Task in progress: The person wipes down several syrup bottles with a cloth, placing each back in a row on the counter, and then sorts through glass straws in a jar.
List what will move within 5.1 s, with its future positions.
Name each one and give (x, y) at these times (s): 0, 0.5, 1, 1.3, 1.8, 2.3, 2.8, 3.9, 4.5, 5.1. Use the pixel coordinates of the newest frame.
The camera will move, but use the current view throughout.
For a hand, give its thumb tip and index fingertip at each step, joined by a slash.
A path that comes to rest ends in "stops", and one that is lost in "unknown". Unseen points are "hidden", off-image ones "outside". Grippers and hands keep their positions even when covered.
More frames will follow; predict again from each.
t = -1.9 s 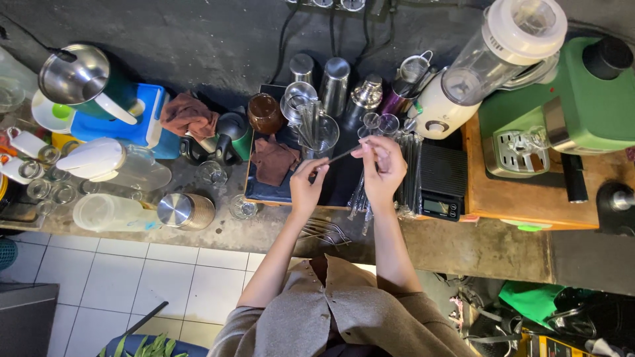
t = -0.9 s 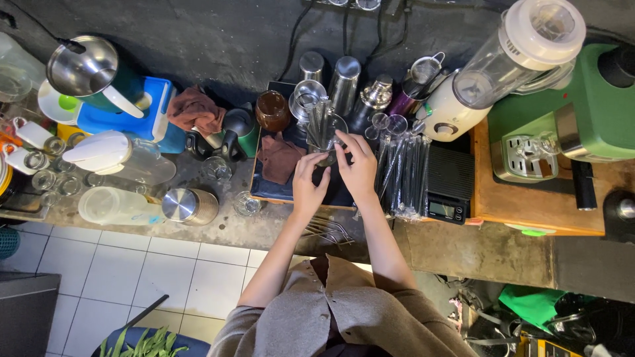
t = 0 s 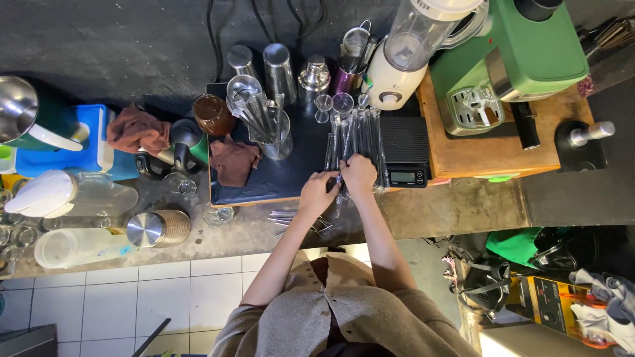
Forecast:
wrapped straw: (347, 147) (351, 130) (334, 131) (310, 139) (285, 137) (270, 132) (280, 123) (280, 123) (280, 123) hidden
wrapped straw: hidden hidden hidden hidden hidden hidden hidden (328, 151) (319, 138) (290, 131)
left hand: (338, 185)/(337, 173) (335, 176)/(332, 170) (307, 167)/(304, 163) (287, 163)/(284, 157) (274, 160)/(256, 138) (276, 162)/(266, 143) (298, 173)/(296, 164) (325, 181)/(320, 173) (304, 166)/(298, 166) (273, 153)/(265, 140)
right hand: (341, 162)/(349, 165) (342, 151)/(342, 154) (331, 133)/(330, 130) (324, 125)/(327, 117) (306, 134)/(306, 127) (273, 131)/(271, 125) (307, 138)/(308, 130) (331, 147)/(330, 148) (327, 128)/(331, 121) (306, 125)/(319, 112)

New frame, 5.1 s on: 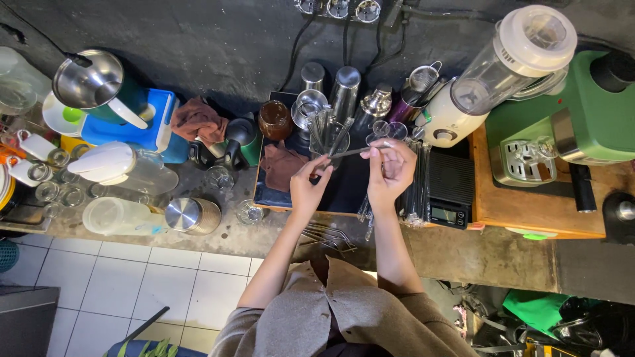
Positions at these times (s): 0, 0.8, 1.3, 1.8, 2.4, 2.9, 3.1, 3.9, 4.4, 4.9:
wrapped straw: (354, 152) (341, 145) hidden hidden hidden hidden hidden hidden hidden hidden
wrapped straw: hidden hidden hidden hidden (376, 181) (375, 173) (356, 166) (362, 167) (341, 139) (334, 140)
left hand: (330, 167)/(325, 154) (333, 173)/(327, 152) (344, 186)/(343, 173) (365, 211)/(362, 200) (363, 208)/(364, 201) (365, 203)/(363, 193) (365, 201)/(363, 195) (345, 184)/(342, 182) (322, 154)/(319, 145) (331, 170)/(331, 161)
right hand: (373, 150)/(391, 140) (351, 142)/(355, 135) (354, 158)/(358, 145) (367, 192)/(377, 192) (371, 187)/(376, 188) (371, 182)/(375, 176) (373, 179)/(375, 174) (388, 149)/(396, 138) (366, 134)/(371, 126) (340, 138)/(343, 130)

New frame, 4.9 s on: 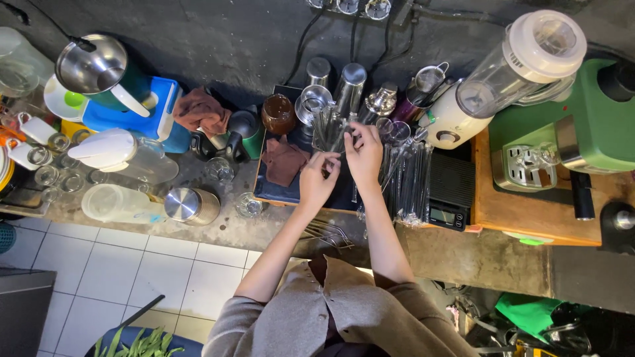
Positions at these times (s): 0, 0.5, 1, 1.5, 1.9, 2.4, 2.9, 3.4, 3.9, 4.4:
wrapped straw: (359, 165) (359, 165) (361, 165) (376, 151) (371, 145) (342, 119) (341, 132) (340, 139) stops
left hand: (338, 164)/(338, 155) (349, 185)/(349, 180) (350, 188)/(351, 182) (353, 182)/(353, 176) (347, 172)/(346, 164) (333, 138)/(331, 125) (340, 146)/(334, 139) (378, 196)/(377, 188) (380, 206)/(377, 196) (387, 202)/(384, 195)
right hand: (348, 133)/(351, 125) (352, 166)/(362, 159) (356, 170)/(361, 162) (368, 154)/(373, 152) (379, 132)/(401, 116) (346, 103)/(350, 97) (349, 124)/(354, 113) (380, 182)/(388, 185) (387, 184)/(394, 184) (391, 178)/(391, 182)

